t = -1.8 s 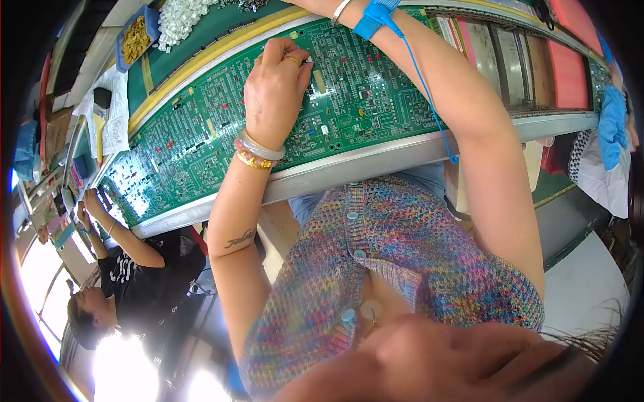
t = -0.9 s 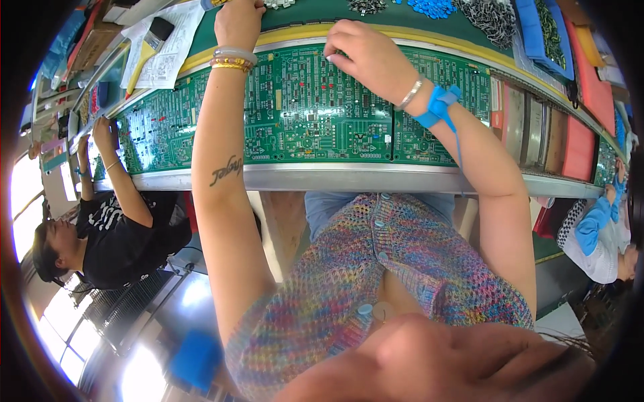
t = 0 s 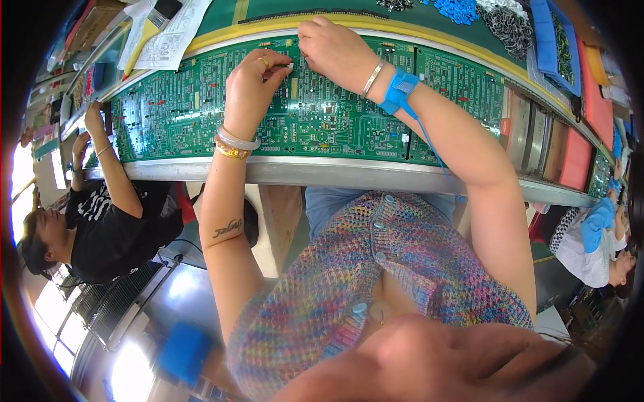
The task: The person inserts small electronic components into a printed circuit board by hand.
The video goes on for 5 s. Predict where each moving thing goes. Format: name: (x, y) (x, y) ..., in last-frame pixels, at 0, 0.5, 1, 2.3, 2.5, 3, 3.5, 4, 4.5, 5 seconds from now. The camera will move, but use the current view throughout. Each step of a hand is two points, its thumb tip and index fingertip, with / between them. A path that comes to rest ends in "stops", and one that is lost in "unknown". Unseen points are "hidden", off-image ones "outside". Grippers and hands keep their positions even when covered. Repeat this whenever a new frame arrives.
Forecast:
green circuit board: (350, 100) (350, 100) (350, 100) (350, 100) (350, 100) (350, 100) (350, 100) (350, 100) (344, 87) (372, 89)
small black component: hidden hidden hidden hidden hidden outside (306, 51) (313, 50) hidden hidden
left hand: (289, 69)/(289, 60) (293, 72)/(293, 65) (287, 74)/(285, 67) outside outside (377, 3)/outside (304, 53)/(303, 46) (308, 54)/(308, 44) (291, 153)/(276, 124) (316, 163)/(311, 128)
right hand: (309, 57)/(313, 53) (377, 76)/(381, 69) outside (454, 76)/(456, 71) (442, 67)/(444, 62) (441, 70)/(445, 65) (429, 115)/(432, 107) (428, 113)/(430, 106) (556, 48)/(562, 44) (532, 28)/(537, 33)

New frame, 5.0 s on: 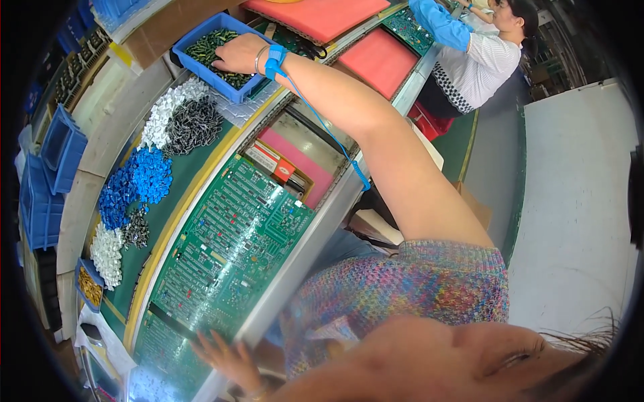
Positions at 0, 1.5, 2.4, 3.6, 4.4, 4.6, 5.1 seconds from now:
handful of green capacitors: (217, 55) (274, 253) (270, 246) hidden hidden hidden hidden
green capacitor: hidden hidden (287, 178) (281, 176) (273, 187) (272, 185) hidden
left hand: (239, 341)/(213, 330) (259, 231)/(268, 222) (282, 230)/(290, 223) (283, 223)/(283, 223) (275, 231)/(275, 225) (276, 230)/(277, 226) (282, 221)/(295, 220)
right hand: (215, 68)/(226, 59) (284, 202)/(276, 202) (294, 176)/(289, 172) (286, 178)/(289, 172) (277, 192)/(282, 184) (278, 194)/(283, 186) (304, 210)/(299, 202)

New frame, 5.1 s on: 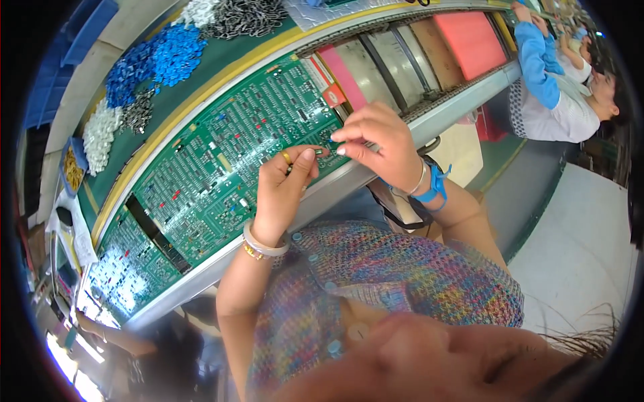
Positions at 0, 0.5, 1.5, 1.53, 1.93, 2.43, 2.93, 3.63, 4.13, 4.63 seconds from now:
handful of green capacitors: hidden hidden (276, 238) (276, 240) (287, 237) (288, 244) (258, 237) (219, 228) stops
green capacitor: (324, 152) (312, 179) (327, 159) (328, 159) (332, 158) (328, 160) hidden hidden hidden hidden
green capacitor: hidden hidden hidden hidden hidden (295, 212) (300, 203) (236, 116) (219, 111) (218, 110)
left hand: (311, 151)/(325, 155) (299, 175)/(313, 188) (270, 215)/(292, 201) (271, 216)/(294, 202) (285, 215)/(303, 200) (287, 217)/(302, 215) (293, 208)/(307, 196) (209, 209)/(221, 198) (209, 203)/(224, 190) (217, 203)/(227, 183)
right hand: (342, 148)/(342, 137) (321, 183)/(321, 174) (335, 162)/(331, 156) (337, 162)/(333, 155) (339, 161)/(333, 155) (337, 162)/(332, 156) (313, 207)/(302, 193) (244, 119)/(238, 111) (222, 109)/(228, 102) (224, 109)/(228, 102)

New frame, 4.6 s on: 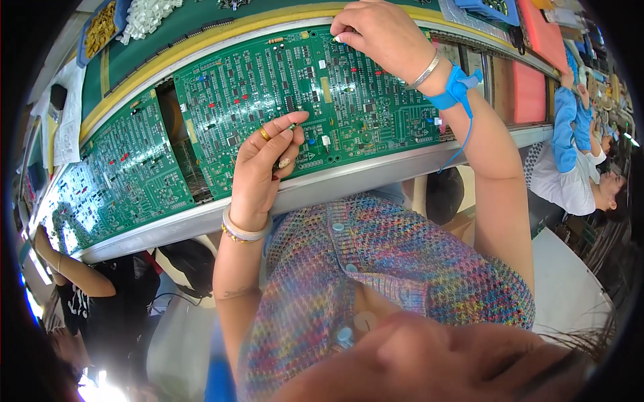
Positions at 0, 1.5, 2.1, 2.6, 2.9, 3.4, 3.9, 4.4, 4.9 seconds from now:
handful of green capacitors: (281, 156) (264, 161) (278, 154) (279, 152) (293, 187) (286, 212) (281, 235) (278, 231) (225, 208)
green capacitor: hidden (335, 93) (323, 100) (315, 104) hidden hidden hidden hidden hidden
green capacitor: hidden hidden hidden (286, 134) (297, 162) (301, 153) (301, 156) hidden hidden
green capacitor: hidden hidden hidden hidden hidden hidden (295, 204) (284, 200) (200, 72)
left hand: (289, 129)/(305, 113) (262, 130)/(287, 120) (274, 122)/(302, 124) (272, 122)/(305, 132) (284, 153)/(318, 158) (281, 215)/(300, 206) (282, 204)/(301, 193) (274, 196)/(294, 187) (208, 180)/(234, 169)
right hand: (343, 38)/(349, 34) (345, 99)/(338, 89) (333, 104)/(327, 95) (329, 111)/(319, 102) (309, 167)/(306, 156) (309, 155)/(302, 149) (312, 159)/(303, 154) (299, 204)/(283, 197) (210, 71)/(210, 62)

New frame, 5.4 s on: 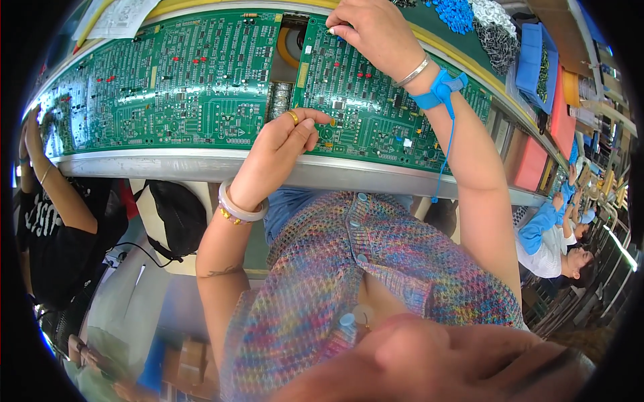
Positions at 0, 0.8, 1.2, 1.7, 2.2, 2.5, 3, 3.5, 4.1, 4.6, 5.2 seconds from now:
green circuit board: (458, 121) (462, 126) (481, 134) (512, 152) (524, 158) stops
green circuit board: (364, 100) (371, 95) (411, 99) (481, 128) (502, 142) stops
green circuit board: (213, 80) (213, 80) (200, 59) (277, 58) (418, 102) stops
green circuit board: (114, 93) (114, 93) (110, 82) (179, 59) (319, 71) stops
handful of green capacitors: hidden hidden hidden hidden hidden (384, 170) (374, 162) (368, 145) (370, 147) (378, 146) (363, 155)
green capacitor: hidden hidden hidden hidden hidden (397, 165) (438, 150) (436, 121) (436, 121) (442, 117) hidden
left hand: (310, 122)/(326, 123) (158, 119)/(162, 96) (103, 126)/(99, 122) (137, 123)/(133, 109) (343, 157)/(352, 164) (387, 144)/(385, 171) (393, 139)/(401, 150) (386, 127)/(394, 129) (386, 125)/(393, 138) (394, 115)/(382, 148) (378, 130)/(388, 145)
right hand: (337, 31)/(342, 28) (294, 166)/(275, 143) (329, 153)/(319, 136) (422, 153)/(424, 138) (396, 186)/(401, 171) (401, 174)/(412, 165) (438, 155)/(442, 145) (439, 129)/(439, 120) (440, 127)/(441, 122) (439, 135)/(443, 120) (423, 158)/(424, 152)

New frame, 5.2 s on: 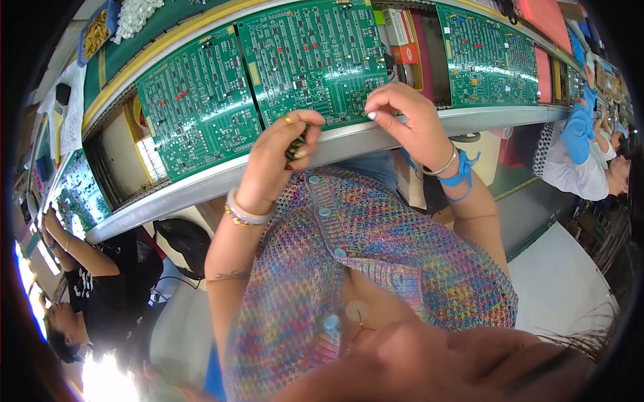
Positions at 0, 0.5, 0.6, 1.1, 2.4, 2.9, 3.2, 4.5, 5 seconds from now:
handful of green capacitors: (295, 148) (292, 142) (293, 141) hidden hidden hidden hidden (230, 138) (232, 130)
green capacitor: hidden hidden (309, 116) (308, 118) (281, 22) hidden hidden hidden hidden
green capacitor: hidden hidden hidden hidden hidden (269, 114) (267, 118) (279, 80) (273, 82)
left hand: (299, 115)/(322, 123) (305, 114)/(321, 108) (307, 113)/(323, 106) (305, 109)/(321, 124) (261, 126)/(272, 115) (262, 117)/(271, 112) (260, 117)/(273, 114) (230, 106)/(248, 98) (225, 106)/(254, 95)
right hand: (371, 119)/(369, 112) (370, 114)/(365, 106) (372, 115)/(366, 106) (363, 115)/(352, 103) (291, 22)/(285, 15) (279, 47)/(276, 35) (274, 126)/(266, 112) (290, 81)/(280, 75) (283, 84)/(270, 76)

